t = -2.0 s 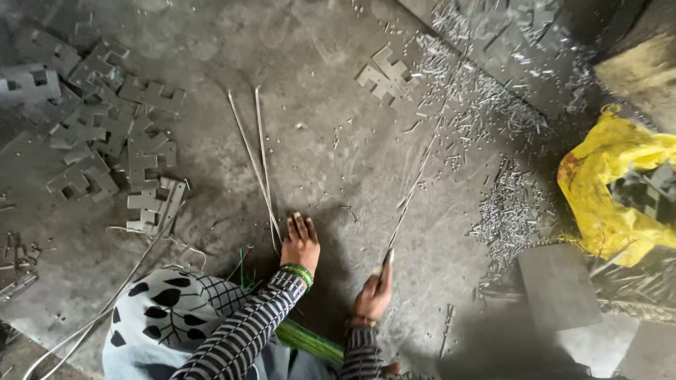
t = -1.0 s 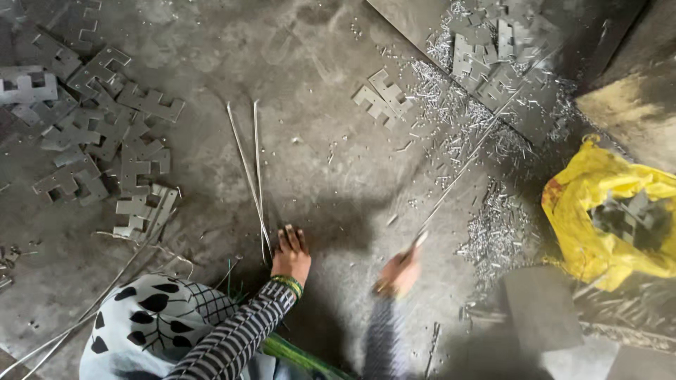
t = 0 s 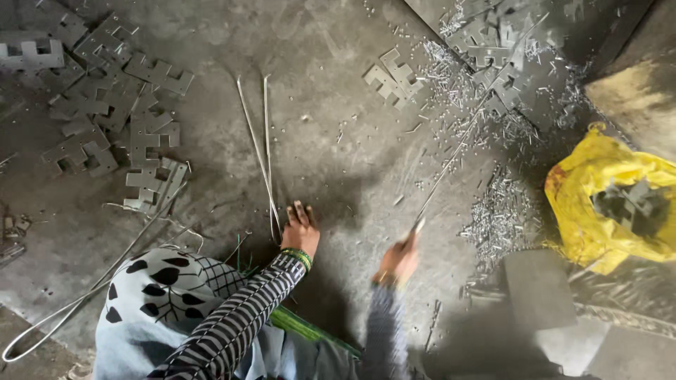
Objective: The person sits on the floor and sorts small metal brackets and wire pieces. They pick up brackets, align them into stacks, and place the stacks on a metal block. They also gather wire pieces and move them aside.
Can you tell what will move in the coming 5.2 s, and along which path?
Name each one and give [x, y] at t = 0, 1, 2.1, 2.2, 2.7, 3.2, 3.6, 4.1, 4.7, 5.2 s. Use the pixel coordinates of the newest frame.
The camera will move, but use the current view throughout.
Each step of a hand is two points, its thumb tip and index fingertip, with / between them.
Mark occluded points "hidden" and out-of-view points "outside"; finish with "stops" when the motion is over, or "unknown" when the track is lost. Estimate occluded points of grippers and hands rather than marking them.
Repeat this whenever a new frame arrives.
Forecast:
twisted wire rod: [454, 156] hidden outside outside [462, 97] [536, 48] [439, 216] [439, 260] [424, 245] [413, 234]
loose bunch of notched metal brackets: [496, 53] [509, 21] [509, 21] [509, 21] [514, 23] [512, 40] [474, 86] [445, 127] [467, 90] [459, 119]
left hand: [299, 229]/[304, 208] [291, 248]/[294, 228] [293, 239]/[296, 219] [293, 240]/[295, 219] [288, 236]/[293, 214] [293, 234]/[295, 214] [301, 209]/[304, 188] [309, 212]/[307, 194] [308, 221]/[309, 202] [308, 211]/[309, 194]
right hand: [405, 240]/[414, 229] outside outside/[575, 4] outside/[577, 7] [425, 166]/[442, 148] [464, 135]/[473, 124] [419, 285]/[431, 260] [410, 352]/[420, 328] [496, 84]/[509, 86] [378, 328]/[393, 305]

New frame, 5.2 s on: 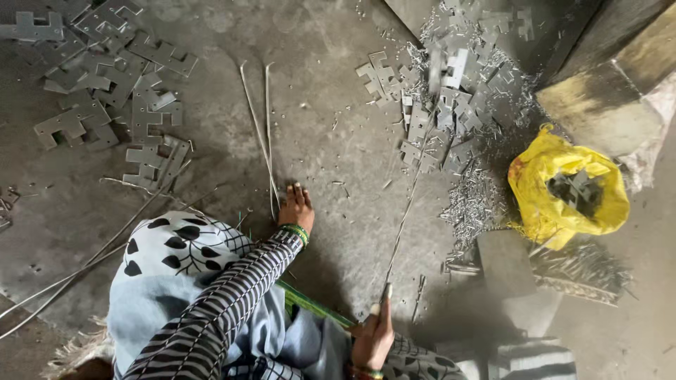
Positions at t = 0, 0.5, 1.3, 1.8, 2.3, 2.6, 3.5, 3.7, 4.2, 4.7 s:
twisted wire rod: [407, 211] [466, 114] [517, 96] [434, 257] [452, 198] [460, 178] [348, 160] [356, 156] [322, 134] [328, 143]
looped wire with two hooked ends: [264, 142] [264, 142] [264, 142] [264, 142] [264, 142] [264, 142] [264, 142] [263, 146] [269, 167] [392, 200]
loose bunch of notched metal brackets: [444, 106] [449, 92] [445, 105] [437, 115] [430, 131] stops
left hand: [302, 202]/[303, 186] [305, 201]/[305, 185] [307, 203]/[309, 186] [314, 203]/[312, 183] [330, 253]/[326, 226] [328, 249]/[315, 236] [338, 200]/[331, 187] [340, 192]/[339, 180] [317, 167]/[318, 156] [327, 187]/[315, 168]
right hand: [381, 299]/[393, 278] [444, 178]/[447, 165] [480, 152]/[485, 155] [401, 343]/[418, 318] [429, 281]/[430, 268] [447, 247]/[452, 229] [328, 225]/[322, 221] [297, 203]/[292, 205] [317, 243]/[312, 250] [385, 243]/[378, 233]

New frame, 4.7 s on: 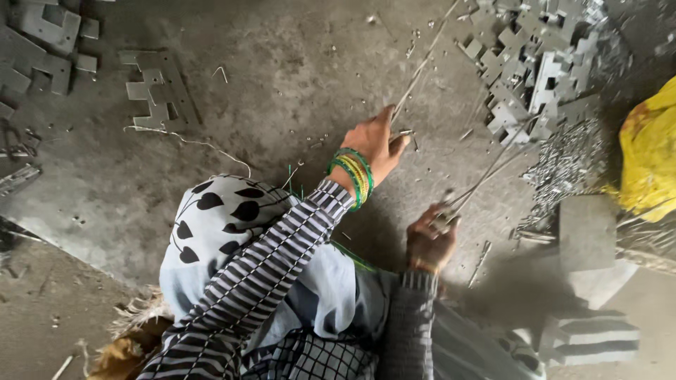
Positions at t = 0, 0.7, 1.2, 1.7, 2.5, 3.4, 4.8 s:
twisted wire rod: [414, 79] [425, 88] [432, 95] [410, 108] [426, 74] [405, 102] [391, 92]
looped wire with two hooked ends: [491, 171] [588, 173] outside [603, 16] [558, 58] [617, 165] [396, 106]
loose bunch of notched metal brackets: [528, 69] [528, 69] [528, 69] [552, 37] [520, 148] [510, 172] [487, 167]
left hand: [403, 140]/[389, 112] [395, 164]/[384, 119] [378, 176]/[373, 136] [376, 147]/[354, 125] [400, 137]/[389, 110] [410, 166]/[405, 137] [422, 178]/[422, 160]
right hand: [457, 213]/[453, 202] [520, 202]/[516, 197] [603, 1]/outside [573, 74]/[575, 66] [516, 126]/[526, 113] [567, 214]/[584, 194] [450, 199]/[462, 189]

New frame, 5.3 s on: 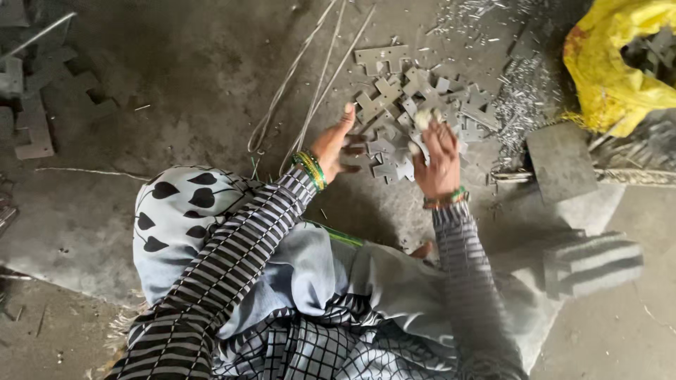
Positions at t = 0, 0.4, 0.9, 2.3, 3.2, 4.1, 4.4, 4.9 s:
loose bunch of notched metal brackets: [423, 116] [408, 123] stops
stack of notched metal brackets: hidden [328, 105] [319, 104] [355, 151] [318, 147] [331, 150] [304, 129] [327, 128]
left hand: [352, 115]/[361, 127] [341, 105]/[335, 105] [332, 105]/[337, 113] [360, 129]/[370, 139] [323, 127]/[334, 133] [313, 120]/[344, 135] [306, 111]/[316, 124] [305, 109]/[339, 115]
right hand: [428, 146]/[428, 125] [411, 110]/[426, 97] [394, 70]/[387, 41] [390, 157]/[413, 135] [393, 176]/[400, 169] [373, 152]/[360, 134] [368, 140]/[365, 132] [383, 136]/[379, 108]

